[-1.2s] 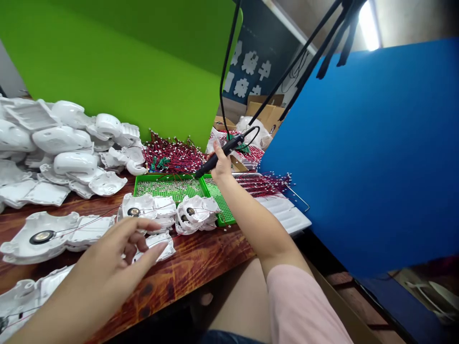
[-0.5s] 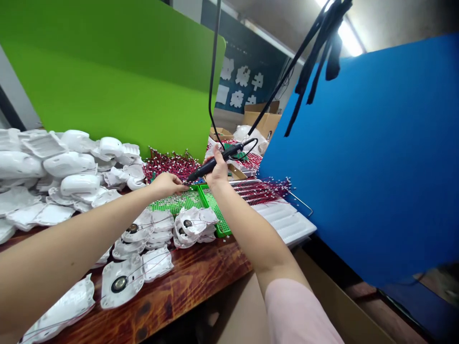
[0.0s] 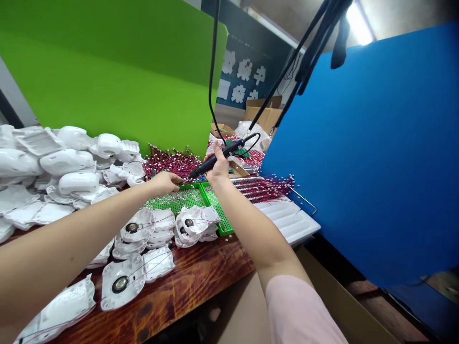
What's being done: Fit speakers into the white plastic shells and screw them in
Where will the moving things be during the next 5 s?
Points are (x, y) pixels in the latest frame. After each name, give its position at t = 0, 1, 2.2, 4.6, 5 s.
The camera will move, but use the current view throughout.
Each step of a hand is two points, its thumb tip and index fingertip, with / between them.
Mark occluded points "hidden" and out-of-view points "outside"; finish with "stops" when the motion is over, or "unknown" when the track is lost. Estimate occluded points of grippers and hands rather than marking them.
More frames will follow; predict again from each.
black electric screwdriver: (217, 159) (225, 158) (255, 250) hidden hidden
left hand: (182, 189)/(183, 182) (185, 184)/(186, 182) (194, 277)/(194, 267) (191, 272)/(192, 271) (190, 265)/(190, 268)
right hand: (215, 140)/(217, 150) (228, 138)/(226, 149) (309, 235)/(259, 245) unknown

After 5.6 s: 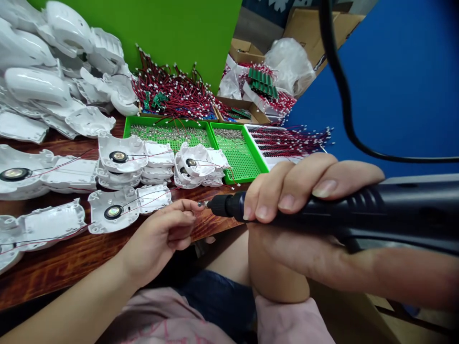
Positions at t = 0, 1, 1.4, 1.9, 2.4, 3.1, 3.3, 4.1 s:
white plastic shell with speaker: (30, 232) (30, 232) (30, 232) outside hidden hidden outside outside
small silver screw: (202, 204) (183, 217) (142, 226) hidden hidden outside outside outside
left hand: (197, 217)/(196, 211) (189, 233)/(183, 213) unknown

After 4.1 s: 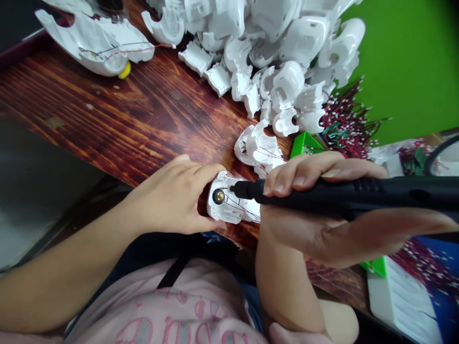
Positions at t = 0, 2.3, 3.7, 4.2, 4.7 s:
white plastic shell with speaker: (232, 200) (240, 190) stops
small silver screw: hidden (187, 223) (229, 237) (227, 235) (230, 238)
left hand: (224, 222)/(220, 181) (181, 234)/(207, 189) (237, 249)/(249, 201) (234, 242)/(244, 194) (237, 243)/(247, 196)

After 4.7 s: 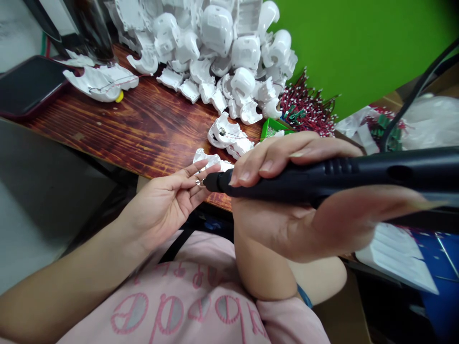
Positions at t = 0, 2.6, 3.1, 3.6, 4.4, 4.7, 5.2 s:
black electric screwdriver: hidden hidden hidden outside (441, 196) (429, 196) (416, 197)
small silver screw: (199, 183) hidden hidden (251, 198) (245, 198) (243, 198) (240, 198)

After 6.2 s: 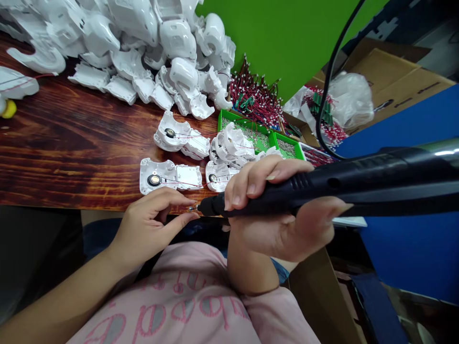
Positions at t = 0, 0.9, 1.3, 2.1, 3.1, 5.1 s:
black electric screwdriver: (323, 186) (249, 148) (217, 148) (212, 148) (207, 137) (414, 196)
white plastic shell with speaker: (169, 177) (165, 177) (162, 176) (161, 175) (157, 175) outside
small silver screw: (193, 207) (154, 173) hidden hidden hidden hidden
left hand: (193, 213)/(193, 205) (164, 200)/(142, 148) (160, 194)/(150, 154) (162, 193)/(151, 156) (163, 191)/(151, 166) (166, 183)/(164, 159)
right hand: (351, 184)/(286, 185) (260, 141)/(223, 152) (205, 148)/(199, 154) (198, 148)/(192, 152) (172, 150)/(175, 152) (449, 201)/(368, 184)

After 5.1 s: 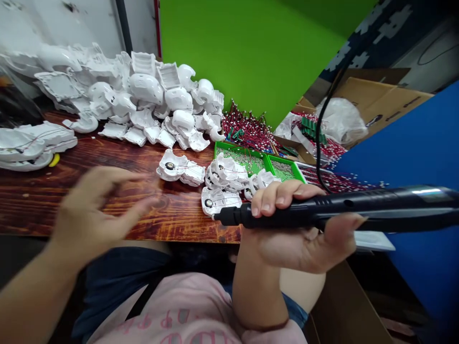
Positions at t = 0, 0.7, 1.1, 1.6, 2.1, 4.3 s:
black electric screwdriver: (334, 210) (363, 231) (398, 256) (435, 269) (424, 269) (381, 241)
small silver screw: hidden (223, 229) (237, 231) (238, 235) (232, 229) (254, 234)
left hand: (160, 211)/(157, 190) (223, 228)/(223, 230) (243, 231)/(232, 225) (233, 226)/(227, 222) (233, 235)/(226, 219) (177, 172)/(174, 149)
right hand: (357, 213)/(303, 202) (396, 244)/(344, 226) (421, 265)/(379, 242) outside/(401, 258) (447, 283)/(376, 252) (393, 247)/(337, 231)

